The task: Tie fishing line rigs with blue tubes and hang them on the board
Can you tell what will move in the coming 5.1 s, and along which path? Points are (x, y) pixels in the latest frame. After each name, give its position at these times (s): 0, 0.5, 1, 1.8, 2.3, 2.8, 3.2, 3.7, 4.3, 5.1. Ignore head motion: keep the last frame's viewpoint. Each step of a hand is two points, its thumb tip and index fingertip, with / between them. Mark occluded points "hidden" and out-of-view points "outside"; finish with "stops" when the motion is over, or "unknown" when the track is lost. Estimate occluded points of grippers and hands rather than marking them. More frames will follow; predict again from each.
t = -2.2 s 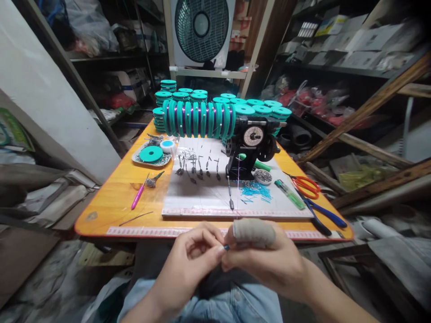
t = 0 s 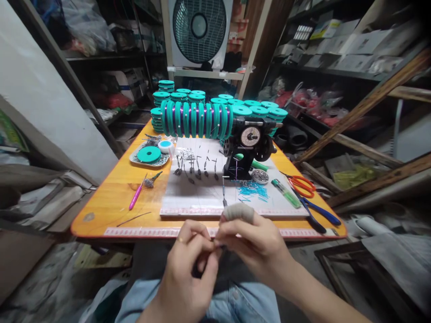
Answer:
fishing line rig with blue tube: (215, 242) (221, 249) (223, 236) (226, 252) (219, 243) (226, 251) (234, 255) (233, 255) (233, 254) (230, 251)
left hand: (219, 250)/(220, 260) (221, 247)/(213, 263) (218, 257)/(232, 260) (217, 256)/(224, 265) (214, 248)/(216, 259) (224, 252)/(225, 265) (230, 260)/(233, 266) (235, 257)/(236, 264) (235, 256)/(236, 264) (225, 259)/(233, 262)
right hand: (221, 235)/(216, 243) (226, 262)/(222, 271) (216, 222)/(213, 230) (228, 252)/(225, 261) (230, 237)/(226, 237) (241, 265)/(228, 260) (254, 276)/(251, 281) (246, 273)/(248, 270) (238, 266)/(244, 263) (239, 265)/(231, 261)

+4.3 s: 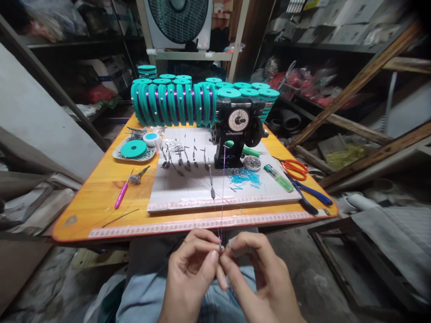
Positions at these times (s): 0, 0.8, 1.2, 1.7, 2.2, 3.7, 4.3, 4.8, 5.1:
right hand: (226, 257)/(231, 255) (228, 257)/(217, 254) (239, 257)/(239, 262) (247, 254)/(248, 258) (235, 256)/(225, 255) (227, 261)/(226, 270) (225, 259)/(223, 264) (227, 258)/(226, 264) (234, 258)/(228, 262)

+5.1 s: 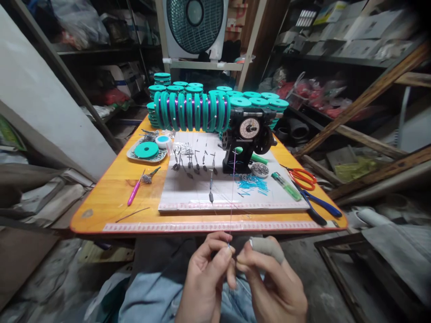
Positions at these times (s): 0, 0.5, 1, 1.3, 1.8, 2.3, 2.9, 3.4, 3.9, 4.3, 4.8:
fishing line rig with blue tube: (229, 246) (226, 242) (220, 243) (223, 241) (222, 243) (218, 242) (219, 241) (208, 238) (214, 240) stops
left hand: (232, 246)/(231, 255) (225, 243)/(226, 253) (223, 243)/(223, 244) (224, 242)/(224, 250) (223, 244)/(223, 251) (218, 243)/(219, 244) (221, 242)/(222, 246) (207, 241)/(208, 248) (213, 244)/(212, 250) (215, 243)/(215, 253) (216, 242)/(214, 252)
right hand: (242, 261)/(238, 264) (227, 258)/(228, 271) (227, 256)/(228, 262) (226, 257)/(227, 267) (226, 257)/(228, 261) (227, 262)/(217, 258) (238, 232)/(231, 233) (221, 223)/(217, 227) (223, 223)/(220, 227) (226, 223)/(223, 229) (226, 224)/(224, 230)

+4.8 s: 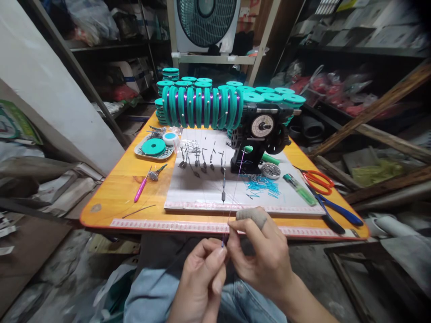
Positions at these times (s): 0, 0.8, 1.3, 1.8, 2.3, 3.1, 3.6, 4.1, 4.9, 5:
fishing line rig with blue tube: (224, 243) (220, 239) (209, 237) (209, 236) (207, 233) (190, 257) (187, 249) (174, 241) (184, 244) (184, 243)
left hand: (224, 247)/(221, 257) (222, 241)/(216, 258) (209, 238)/(204, 252) (211, 237)/(204, 250) (208, 235)/(201, 249) (183, 267)/(167, 278) (182, 261)/(173, 265) (171, 247)/(168, 258) (184, 246)/(184, 244) (184, 247)/(185, 244)
right hand: (235, 228)/(232, 235) (235, 241)/(219, 240) (226, 237)/(213, 230) (234, 217)/(215, 213) (231, 219)/(213, 209) (157, 252)/(148, 242) unknown

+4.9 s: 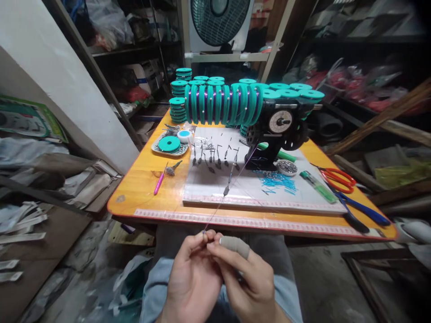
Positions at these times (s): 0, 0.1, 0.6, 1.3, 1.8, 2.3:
left hand: (203, 236)/(205, 233) (203, 236)/(205, 233) (203, 237)/(206, 236) (204, 237)/(205, 238) (202, 238)/(205, 236) (207, 243)/(205, 252)
right hand: (222, 258)/(207, 249) (222, 259)/(208, 249) (221, 269)/(207, 253) (224, 273)/(210, 254) (220, 269)/(206, 254) (211, 253)/(213, 271)

